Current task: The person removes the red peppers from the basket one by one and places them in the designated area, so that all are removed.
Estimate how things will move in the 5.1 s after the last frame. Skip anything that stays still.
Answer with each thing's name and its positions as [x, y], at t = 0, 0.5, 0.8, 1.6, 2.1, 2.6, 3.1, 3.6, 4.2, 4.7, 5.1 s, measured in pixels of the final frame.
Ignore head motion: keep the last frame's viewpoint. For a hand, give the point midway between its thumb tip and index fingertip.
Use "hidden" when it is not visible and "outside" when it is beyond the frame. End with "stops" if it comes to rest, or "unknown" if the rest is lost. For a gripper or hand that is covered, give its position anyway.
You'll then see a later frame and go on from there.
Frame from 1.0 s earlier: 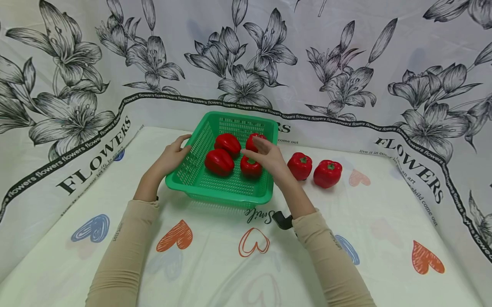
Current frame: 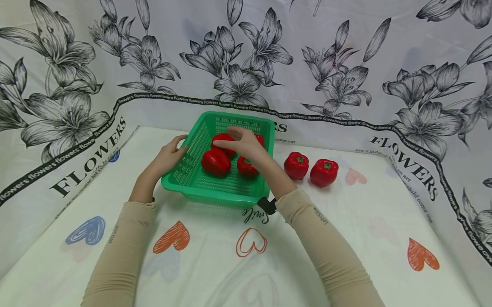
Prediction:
red bell pepper: [216, 163] [216, 163] [216, 163] [216, 163] [216, 163] [216, 162] [214, 156] [211, 142] [211, 133] [219, 132] [241, 132]
right hand: [216, 134] [212, 128] [207, 130] [208, 151] [208, 156] [210, 159] [209, 151] [207, 137] [209, 128] [219, 128] [243, 129]

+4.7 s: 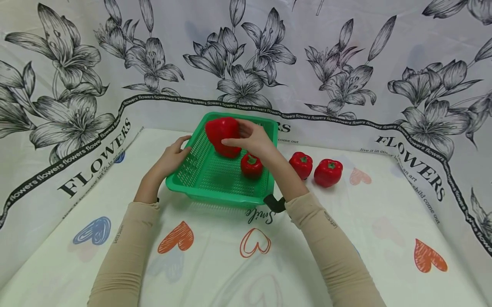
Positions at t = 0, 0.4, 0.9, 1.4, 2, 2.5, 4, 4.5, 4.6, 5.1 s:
red bell pepper: [222, 133] [244, 133] [276, 133] [306, 139] [341, 147] [355, 152] [361, 154] [374, 166] [374, 168] [373, 175]
right hand: [222, 129] [246, 130] [278, 129] [308, 136] [345, 145] [358, 151] [364, 153] [376, 165] [375, 167] [375, 174]

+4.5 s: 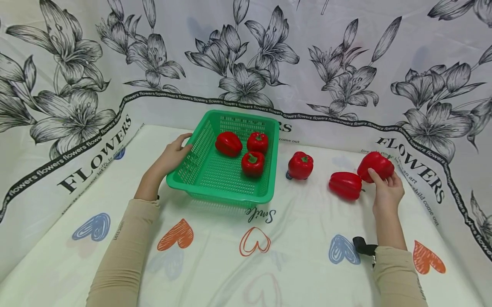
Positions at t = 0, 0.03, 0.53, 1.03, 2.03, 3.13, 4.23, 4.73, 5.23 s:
red bell pepper: [375, 167] [375, 169] [374, 176] [374, 177] [370, 181] stops
red bell pepper: [345, 185] [345, 185] [345, 185] [345, 185] [345, 185] [331, 174] stops
right hand: [377, 167] [376, 168] [376, 175] [373, 179] [386, 172] [334, 153] [303, 144] [281, 141] [258, 142]

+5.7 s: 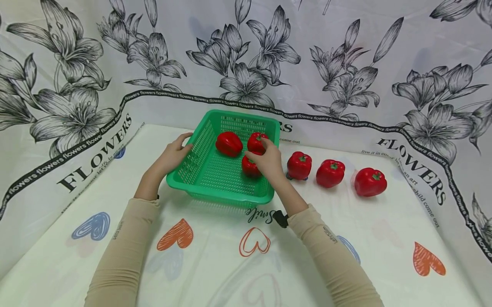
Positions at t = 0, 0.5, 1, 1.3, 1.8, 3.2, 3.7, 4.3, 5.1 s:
red bell pepper: [251, 165] [250, 165] [249, 164] [246, 165] [243, 166] [262, 153] [286, 151] [298, 168] [298, 187]
right hand: [248, 144] [245, 150] [244, 152] [240, 156] [236, 159] [260, 147] [287, 144] [301, 163] [299, 182]

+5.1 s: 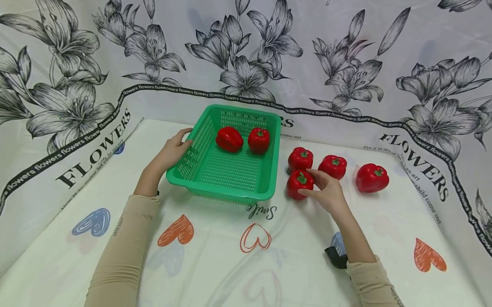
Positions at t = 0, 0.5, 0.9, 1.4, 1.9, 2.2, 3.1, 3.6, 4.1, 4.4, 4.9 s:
right hand: [300, 179] [298, 179] [297, 171] [288, 152] [275, 130] [268, 117] [259, 92] [254, 104] [252, 120] [252, 122] [252, 128]

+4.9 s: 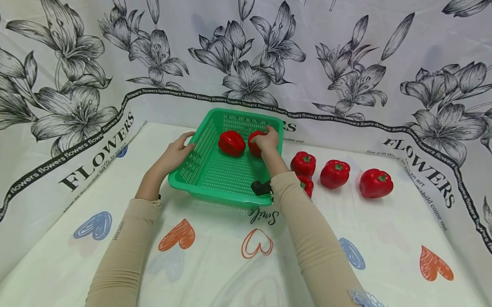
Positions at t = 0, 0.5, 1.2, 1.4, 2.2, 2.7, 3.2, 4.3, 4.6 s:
red bell pepper: [257, 144] [257, 144] [253, 138] [250, 134] [257, 122] [270, 120] [293, 130] [336, 180] [336, 190]
right hand: [254, 132] [254, 135] [250, 132] [246, 127] [254, 114] [268, 112] [294, 122] [342, 173] [341, 184]

